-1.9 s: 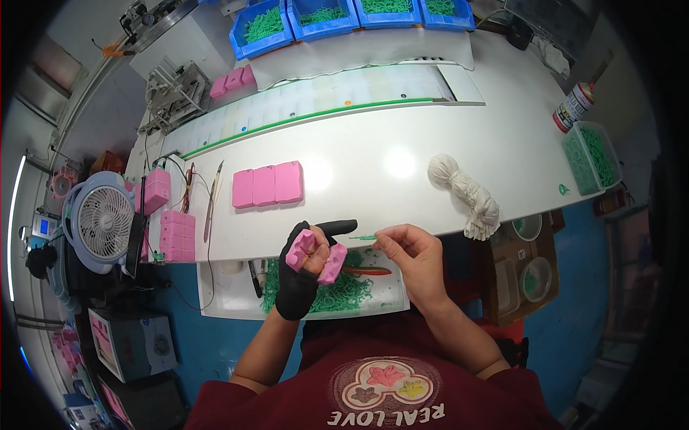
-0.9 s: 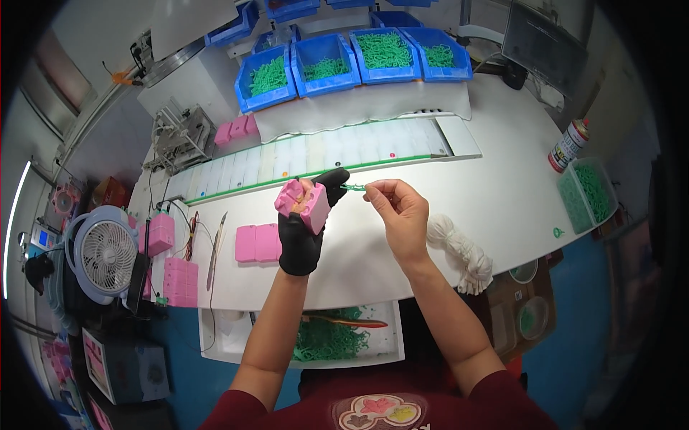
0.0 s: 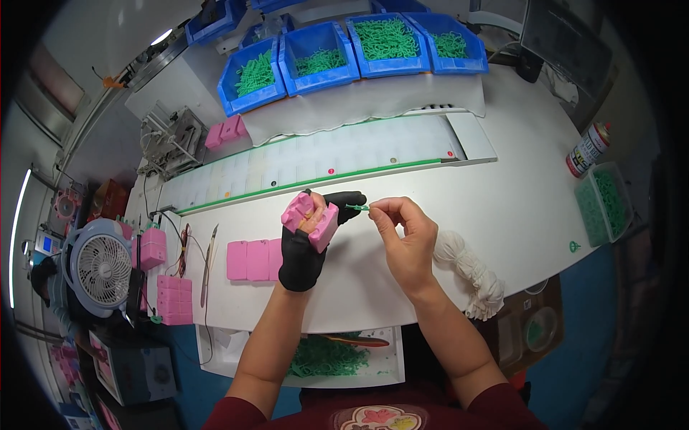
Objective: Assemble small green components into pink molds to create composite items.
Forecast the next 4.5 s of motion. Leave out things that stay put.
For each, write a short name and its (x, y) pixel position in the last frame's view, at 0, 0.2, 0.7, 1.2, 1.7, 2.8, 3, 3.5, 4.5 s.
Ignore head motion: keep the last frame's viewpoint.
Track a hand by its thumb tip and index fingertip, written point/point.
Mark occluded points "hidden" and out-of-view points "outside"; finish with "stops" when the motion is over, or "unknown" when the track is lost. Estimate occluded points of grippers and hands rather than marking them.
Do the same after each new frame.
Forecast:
left hand: (314, 209)/(323, 209) (314, 212)/(324, 209) (319, 217)/(321, 213) (316, 212)/(318, 212) (324, 215)/(320, 217) (325, 223)/(318, 221) (327, 222)/(320, 221) (332, 219)/(326, 220) (322, 209)/(326, 214)

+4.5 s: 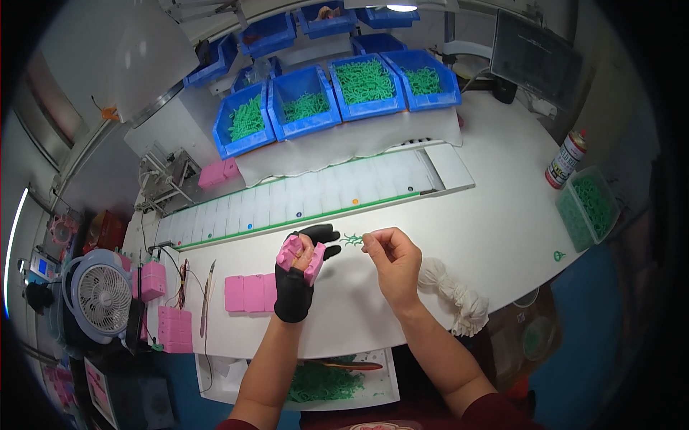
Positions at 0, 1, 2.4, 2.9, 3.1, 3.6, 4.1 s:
pink silicone mold: (300, 258) (361, 315) (327, 320) stops
white tied cloth pouch: (456, 295) (446, 283) stops
orange-red toothbrush: (344, 364) (344, 364) (335, 362) (374, 355) (341, 355) (353, 337) (342, 357)
left hand: (311, 245)/(314, 249) (360, 332)/(346, 301) (331, 336)/(313, 312) (331, 341)/(306, 327) stops
right hand: (364, 238)/(366, 241) (447, 291)/(454, 263) (363, 364)/(358, 359) (406, 377)/(390, 346) (375, 372)/(354, 348) (378, 367)/(358, 338) (380, 373)/(363, 346)

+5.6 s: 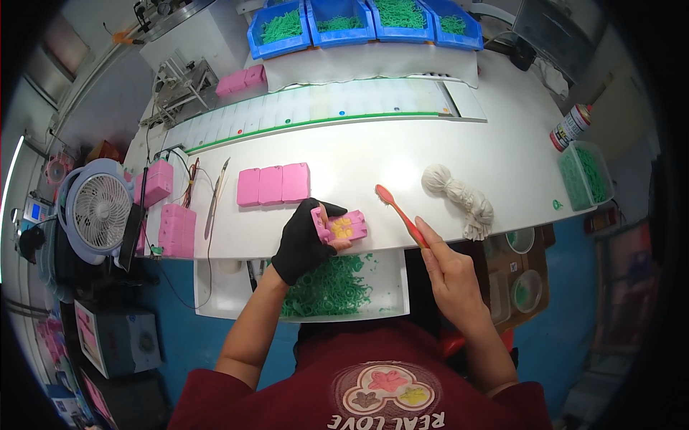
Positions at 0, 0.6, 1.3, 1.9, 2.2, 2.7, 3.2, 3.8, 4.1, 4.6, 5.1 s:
pink silicone mold: (339, 227) (324, 271) (287, 235) (365, 238) (381, 238) (337, 79) (305, 86) (248, 85) stops
pink silicone mold: (296, 182) (296, 182) (296, 182) (296, 182) (296, 182) (296, 182) (296, 182) (296, 182) (296, 182) (320, 181) (368, 237)
orange-red toothbrush: (406, 220) (377, 235) (341, 294) (349, 298) stops
left hand: (349, 245)/(331, 218) (297, 211)/(363, 236) (272, 202)/(316, 202) (330, 225)/(346, 225) (363, 267)/(369, 218) (331, 120)/(329, 95) (301, 120)/(302, 94) (284, 134)/(275, 121) (278, 124)/(269, 116) (321, 216)/(319, 157) (377, 262)/(374, 203)
right hand: (425, 252)/(424, 216) (404, 253)/(407, 252) (355, 296)/(369, 292) (353, 244)/(360, 229) (368, 229)/(371, 231) (390, 216)/(388, 213) (389, 217)/(389, 217) (390, 214)/(389, 214) (391, 218)/(391, 218) (390, 210)/(387, 213) (379, 227)/(365, 226)

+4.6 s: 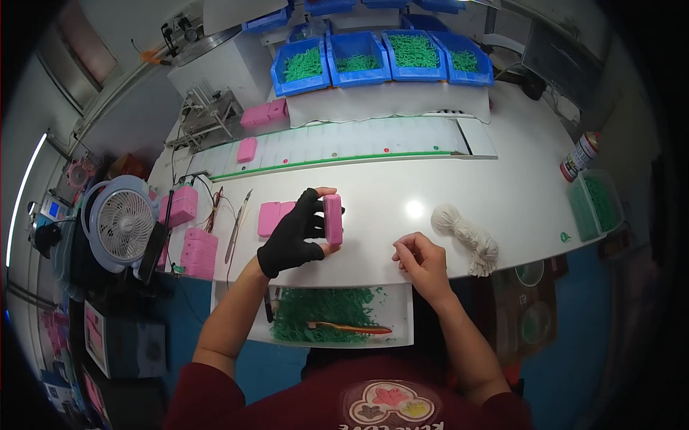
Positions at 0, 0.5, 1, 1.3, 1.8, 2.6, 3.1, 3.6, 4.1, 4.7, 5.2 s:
pink silicone mold: (333, 219) (376, 273) (386, 266) (390, 264) (393, 266) (367, 289) (365, 296) (352, 295) (341, 284) (351, 287) (352, 286)
small green branched piece: hidden hidden hidden hidden (392, 268) (371, 286) (373, 293) (358, 297) (354, 288) (361, 287) (361, 284)
left hand: (333, 251)/(332, 195) (383, 296)/(382, 242) (380, 274)/(367, 250) (382, 273)/(371, 251) (378, 272)/(365, 250) (383, 312)/(359, 270) (373, 318)/(357, 276) (366, 327)/(345, 272) (326, 296)/(358, 265) (362, 315)/(358, 254) (363, 319)/(361, 248)
right hand: (398, 247)/(395, 249) (386, 264)/(373, 262) (393, 269)/(383, 256) (389, 276)/(386, 258) (397, 272)/(398, 248) (383, 287)/(380, 292) (379, 297)/(375, 299) (372, 292)/(363, 290) (373, 292)/(376, 284) (370, 288)/(368, 291) (369, 288)/(366, 289)

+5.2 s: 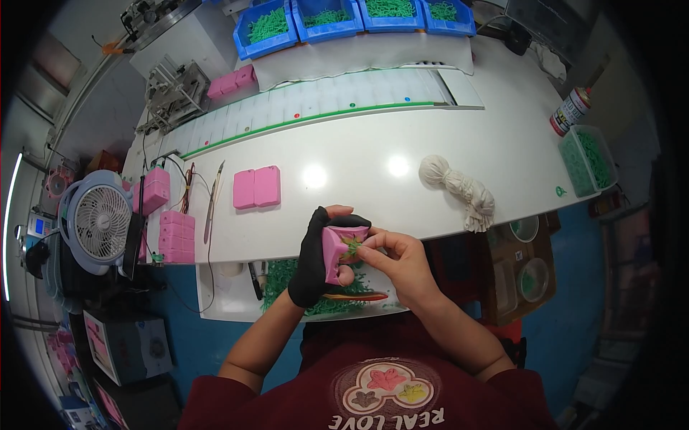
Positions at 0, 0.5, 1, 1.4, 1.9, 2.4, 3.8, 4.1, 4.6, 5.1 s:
pink silicone mold: (341, 250) (340, 241) (329, 224) (298, 219) (299, 222) (292, 205) (351, 208) (363, 204) (365, 209) (370, 219)
small green branched piece: (351, 247) (353, 239) (352, 230) (349, 230) (350, 233) (370, 155) hidden hidden hidden hidden
white tied cloth pouch: (460, 188) (460, 188) (460, 188) (460, 188) (460, 188) (460, 188) (391, 215) (417, 197) (450, 199) (450, 199)
left hand: (356, 286)/(347, 208) (369, 258)/(344, 198) (350, 231)/(321, 179) (334, 225)/(330, 212) (335, 227)/(334, 219) (289, 207)/(305, 204) (368, 229)/(346, 206) (366, 222)/(349, 191) (367, 204)/(358, 185) (371, 245)/(375, 191)
right hand: (360, 252)/(357, 253) (360, 246)/(357, 246) (362, 235)/(358, 235) (365, 238)/(365, 233) (366, 240)/(371, 236) (383, 167)/(390, 164) (410, 230)/(397, 200) (432, 213)/(424, 187) (376, 220)/(384, 205) (382, 201)/(379, 205)

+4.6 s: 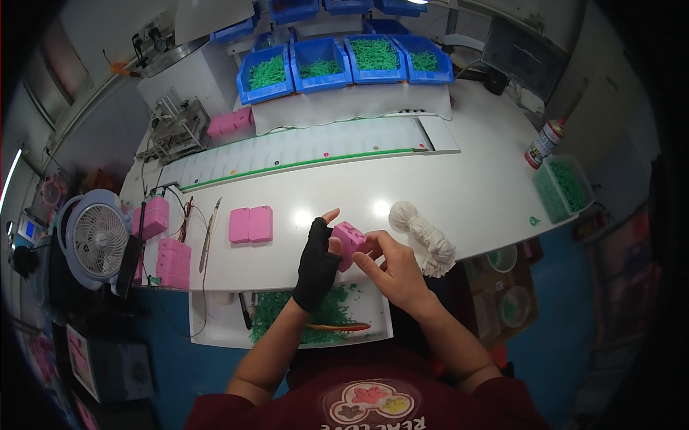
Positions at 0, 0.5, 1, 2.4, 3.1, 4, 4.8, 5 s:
pink silicone mold: (347, 244) (350, 249) (282, 153) (381, 128) (253, 153) stops
pink silicone mold: (261, 224) (261, 224) (261, 224) (261, 224) (269, 223) (357, 254) (364, 252) (366, 252)
left hand: (349, 242)/(342, 225) (353, 278)/(356, 230) (291, 177)/(284, 147) (384, 148)/(372, 121) (278, 248)/(271, 200) (362, 279)/(343, 235) (358, 263)/(346, 243) (352, 259)/(339, 238)
right hand: (357, 255)/(365, 243) (363, 239)/(361, 243) (377, 249)/(376, 246) (372, 256)/(373, 251) (373, 248)/(373, 246) (367, 251)/(360, 243) (367, 256)/(362, 247) (375, 249)/(363, 247)

